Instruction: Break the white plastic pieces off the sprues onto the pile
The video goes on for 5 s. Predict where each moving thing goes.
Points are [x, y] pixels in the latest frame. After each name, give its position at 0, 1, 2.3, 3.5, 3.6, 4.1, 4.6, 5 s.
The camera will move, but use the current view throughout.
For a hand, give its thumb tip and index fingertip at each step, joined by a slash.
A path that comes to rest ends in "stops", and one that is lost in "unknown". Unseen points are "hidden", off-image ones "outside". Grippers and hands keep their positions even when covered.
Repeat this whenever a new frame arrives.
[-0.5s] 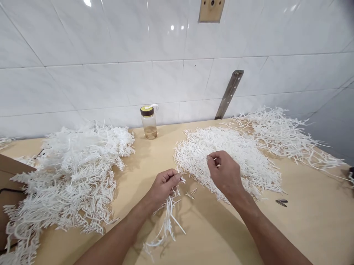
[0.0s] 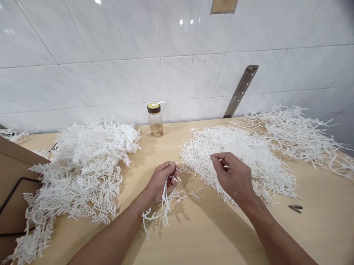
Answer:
bare white plastic sprue: [165, 202] [159, 195] [180, 181] [173, 159] [174, 159] [188, 165] [192, 163] [204, 159]
left hand: [177, 165]/[177, 169] [166, 156]/[169, 163] [181, 168]/[178, 168] [168, 155]/[168, 158] [168, 156]/[167, 158] [185, 175]/[184, 156] [189, 183]/[192, 161] [182, 173]/[176, 149]
right hand: [213, 159]/[211, 161] [177, 193]/[171, 191] [182, 187]/[178, 179] [189, 173]/[184, 168] [187, 177]/[181, 171] [190, 171]/[183, 173] unknown

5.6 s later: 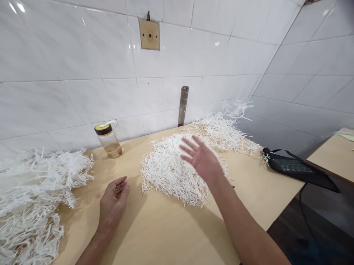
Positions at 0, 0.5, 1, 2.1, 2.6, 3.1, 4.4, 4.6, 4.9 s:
white plastic sprue with leafy pieces: hidden hidden hidden outside [82, 221] [103, 218] [121, 231] [115, 227] [98, 239]
left hand: [130, 185]/[125, 179] [128, 192]/[132, 185] [116, 189]/[119, 178] outside [111, 221]/[116, 192] [82, 208]/[100, 181] [36, 189]/[49, 173] unknown
right hand: [198, 139]/[191, 131] [146, 190]/[146, 186] [139, 204]/[142, 199] [128, 213]/[131, 214] [97, 214]/[94, 219] [106, 216]/[105, 215] [138, 225]/[139, 233] [129, 210]/[133, 211] [110, 224]/[124, 227]

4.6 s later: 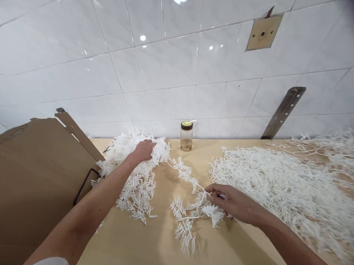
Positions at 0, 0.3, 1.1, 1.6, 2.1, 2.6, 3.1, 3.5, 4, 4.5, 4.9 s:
white plastic sprue with leafy pieces: [194, 202] [182, 201] [200, 203] [213, 216] [242, 220] [232, 217] [233, 215] [222, 201] [198, 201] [196, 186] [191, 181]
right hand: [209, 196]/[207, 199] [193, 197]/[199, 206] [199, 183]/[198, 188] [208, 196]/[207, 207] [234, 185]/[231, 193] [226, 187]/[223, 195] [225, 183]/[222, 192] [219, 175]/[210, 180] [202, 194]/[197, 199] [210, 185]/[200, 185] [208, 188]/[207, 187]

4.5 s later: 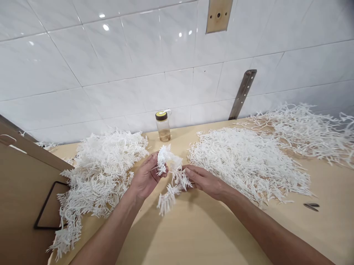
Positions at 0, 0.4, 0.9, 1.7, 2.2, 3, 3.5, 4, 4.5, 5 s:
white plastic sprue with leafy pieces: [172, 175] [171, 171] [170, 165] [170, 162] [170, 163] [170, 163] [169, 164] [170, 164] [168, 164] [166, 165]
left hand: [160, 157]/[161, 154] [158, 167]/[157, 163] [170, 177]/[169, 181] [174, 165]/[169, 172] [178, 173]/[175, 173] [178, 170]/[176, 175] [178, 173]/[175, 179] [178, 173]/[178, 177] [178, 172]/[178, 177] [176, 173]/[175, 178]
right hand: [185, 171]/[178, 173] [186, 174]/[186, 173] [187, 171]/[186, 172] [190, 166]/[186, 174] [183, 167]/[186, 175] [181, 168]/[182, 175] [181, 171]/[183, 178] [180, 173]/[182, 176] [179, 173]/[180, 176] [178, 172]/[184, 174]

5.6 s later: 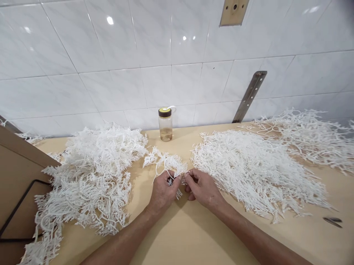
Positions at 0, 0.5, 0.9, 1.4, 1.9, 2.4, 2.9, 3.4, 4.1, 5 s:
right hand: [183, 175]/[186, 183] [181, 175]/[181, 178] [183, 174]/[186, 179] [185, 174]/[183, 175] [184, 175]/[183, 174] [185, 176]/[183, 179] [189, 174]/[184, 175] [200, 169]/[195, 169] [190, 172]/[187, 186] [188, 180]/[189, 180]

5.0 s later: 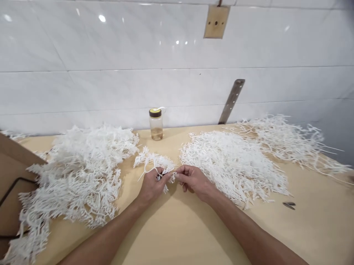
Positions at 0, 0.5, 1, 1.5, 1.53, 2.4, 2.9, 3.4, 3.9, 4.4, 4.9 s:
right hand: [174, 175]/[175, 175] [176, 174]/[176, 174] [173, 173]/[175, 177] [176, 174]/[176, 177] [176, 174]/[177, 177] [216, 153]/[218, 151] [173, 173]/[175, 181] [173, 174]/[174, 178] [177, 175]/[176, 178] stops

